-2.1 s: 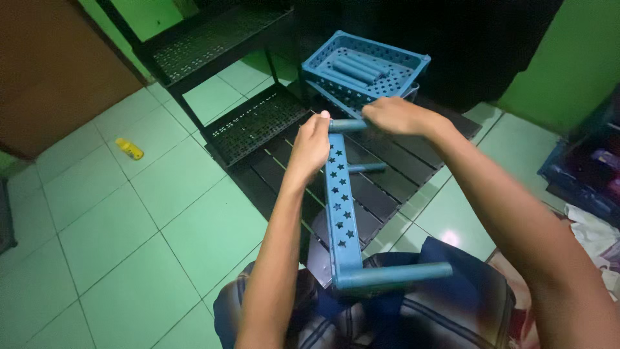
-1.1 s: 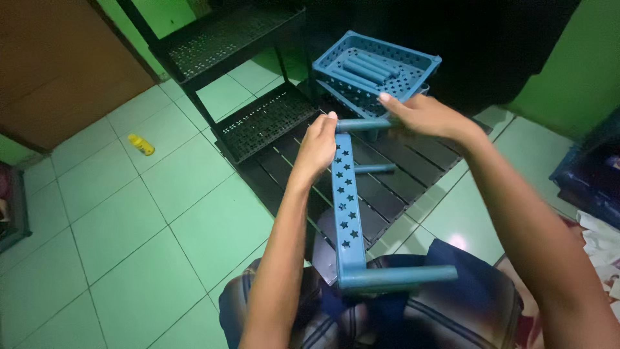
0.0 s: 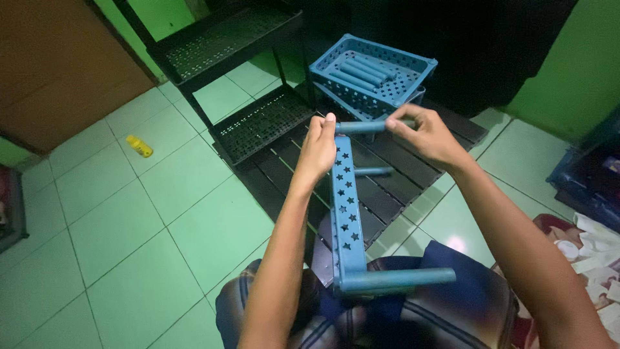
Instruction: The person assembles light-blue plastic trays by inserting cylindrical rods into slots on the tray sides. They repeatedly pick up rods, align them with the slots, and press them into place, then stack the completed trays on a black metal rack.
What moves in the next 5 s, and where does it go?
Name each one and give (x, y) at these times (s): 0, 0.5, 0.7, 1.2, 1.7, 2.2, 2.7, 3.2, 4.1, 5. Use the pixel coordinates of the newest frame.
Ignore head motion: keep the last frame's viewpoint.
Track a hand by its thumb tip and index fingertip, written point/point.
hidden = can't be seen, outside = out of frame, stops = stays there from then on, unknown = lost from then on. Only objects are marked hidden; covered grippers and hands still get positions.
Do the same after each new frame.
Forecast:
light-blue star-cutout tray: (346, 209) (345, 208) (346, 209) (342, 209) (342, 206) (342, 208) (343, 213) (343, 212) (321, 216) (344, 160)
light-blue plastic rod: (378, 126) (379, 125) (377, 126) (376, 130) (376, 127) (376, 122) (408, 76) (372, 69) hidden hidden
light-blue plastic rod: (372, 172) (373, 170) (374, 169) (372, 172) (374, 168) (372, 168) (371, 170) (369, 169) (366, 112) (374, 74)
light-blue plastic rod: hidden hidden hidden hidden hidden hidden hidden hidden (368, 257) (383, 165)
light-blue plastic rod: (407, 278) (406, 277) (407, 278) (402, 281) (400, 280) (402, 280) (406, 287) (404, 292) (371, 327) (378, 233)
left hand: (330, 114)/(332, 131) (329, 114)/(331, 129) (330, 114)/(331, 130) (330, 114)/(331, 125) (330, 113)/(330, 129) (328, 113)/(329, 129) (326, 118)/(329, 132) (324, 118)/(329, 133) (298, 110)/(311, 116) (330, 199)/(335, 156)
right hand: (387, 125)/(387, 127) (387, 131)/(389, 125) (394, 115)/(387, 124) (390, 113)/(390, 132) (392, 107)/(390, 129) (394, 115)/(389, 117) (417, 90)/(427, 82) (381, 83)/(384, 68) (381, 105)/(391, 127) (397, 71)/(398, 78)

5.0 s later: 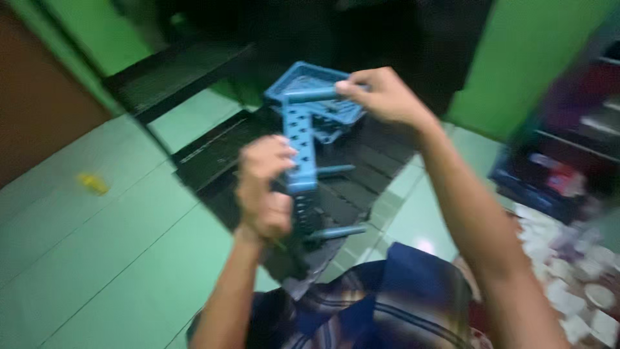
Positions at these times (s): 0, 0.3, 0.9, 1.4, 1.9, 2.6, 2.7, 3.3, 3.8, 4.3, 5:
left hand: (286, 201)/(288, 165) (264, 80)/(276, 72) (287, 91)/(299, 92) (290, 92)/(302, 90) (289, 96)/(300, 94) stops
right hand: (339, 90)/(343, 96) (343, 73)/(348, 99) (335, 72)/(347, 105) (345, 78)/(349, 85) (338, 73)/(346, 89) (330, 80)/(342, 103) (326, 82)/(339, 102) (325, 93)/(350, 116) (325, 105)/(338, 102) (335, 98)/(347, 93) (339, 89)/(343, 96)

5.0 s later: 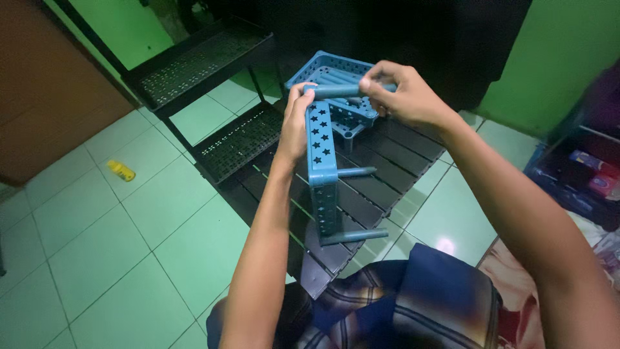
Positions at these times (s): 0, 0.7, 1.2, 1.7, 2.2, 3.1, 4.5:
light-blue star-cutout tray: (323, 173) (322, 172) (321, 174) (324, 172) (325, 172) (326, 172) (287, 202)
light-blue plastic rod: (356, 172) (356, 172) (355, 173) (357, 172) (357, 172) (357, 168) (342, 112)
light-blue plastic rod: (358, 236) (358, 235) (356, 238) (357, 236) (358, 236) (358, 233) (350, 200)
left hand: (306, 93)/(319, 92) (307, 94)/(318, 93) (307, 92)/(319, 91) (309, 92)/(320, 89) (308, 92)/(319, 88) (309, 95)/(319, 92) (208, 140)/(265, 126)
right hand: (363, 85)/(367, 92) (365, 88)/(366, 83) (370, 79)/(372, 95) (372, 76)/(373, 95) (375, 82)/(378, 93) (386, 89)/(385, 81) (361, 107)/(360, 119)

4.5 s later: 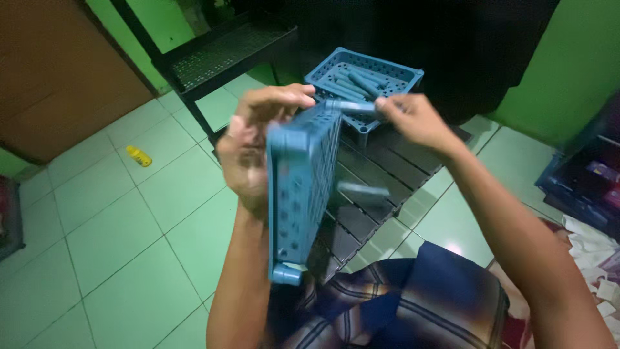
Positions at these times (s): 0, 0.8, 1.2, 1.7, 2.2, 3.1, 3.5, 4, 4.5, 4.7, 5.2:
light-blue star-cutout tray: (303, 189) (339, 197) (345, 201) (343, 198) (348, 203) (345, 202) (346, 205) (343, 203) (343, 204) (345, 204) (338, 204)
light-blue plastic rod: (360, 108) (360, 125) (364, 126) (364, 128) (364, 131) (362, 132) (359, 133) (355, 132) (359, 134) (360, 133) (357, 129)
light-blue plastic rod: (363, 191) (369, 170) stops
left hand: (240, 119)/(291, 110) (329, 128)/(336, 124) (334, 127)/(336, 125) (332, 126)/(338, 131) (332, 128)/(338, 133) (332, 129)/(339, 134) (333, 130)/(338, 135) (329, 130)/(336, 135) stops
right hand: (379, 104)/(377, 116) (377, 118)/(378, 130) (378, 115)/(375, 130) (370, 111)/(383, 140) (376, 114)/(384, 137) (366, 103)/(376, 141) (367, 113)/(379, 141) (362, 118)/(372, 134) (370, 118)/(383, 137) (375, 118)/(387, 139) (371, 123)/(377, 129)

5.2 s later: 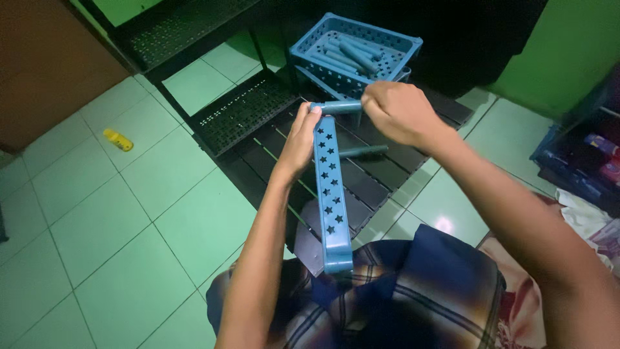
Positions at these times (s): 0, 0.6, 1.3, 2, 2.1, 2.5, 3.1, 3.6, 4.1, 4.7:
light-blue star-cutout tray: (330, 190) (334, 190) (337, 191) (339, 188) (340, 188) (339, 190) (339, 193) (340, 201) (338, 198) (323, 198)
light-blue plastic rod: (351, 107) (355, 108) (362, 109) (363, 107) (366, 106) (365, 106) (384, 96) (380, 43) (360, 46) (360, 46)
right hand: (366, 99)/(373, 106) (371, 107)/(375, 109) (366, 119)/(371, 101) (371, 110)/(376, 105) (371, 113)/(375, 103) (370, 111)/(372, 101) (389, 111)/(391, 102) (392, 56)/(396, 44) (395, 52)/(388, 47) (378, 136)/(385, 158)

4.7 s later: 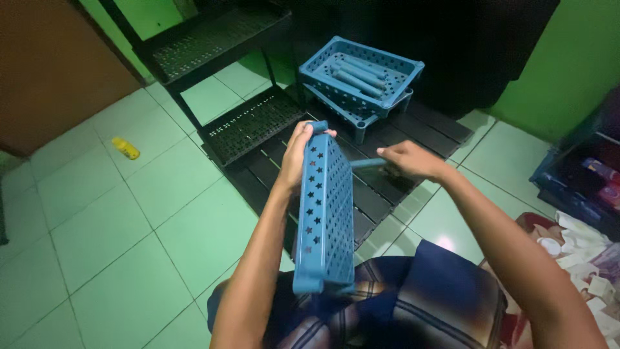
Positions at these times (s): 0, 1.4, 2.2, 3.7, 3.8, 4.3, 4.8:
light-blue star-cutout tray: (325, 208) (342, 175) (339, 179) (343, 181) stops
light-blue plastic rod: (372, 163) (371, 90) (369, 95) (387, 94) stops
left hand: (309, 125)/(323, 125) (334, 93)/(341, 74) (332, 97)/(340, 94) (340, 106)/(343, 108) (337, 106)/(342, 108) (341, 107)/(343, 108) (343, 105)/(345, 108)
right hand: (379, 150)/(386, 172) (380, 77)/(375, 87) (387, 74)/(399, 100) (396, 101)/(405, 99) (395, 106)/(407, 92) (399, 103)/(406, 95) (404, 84)/(408, 115)

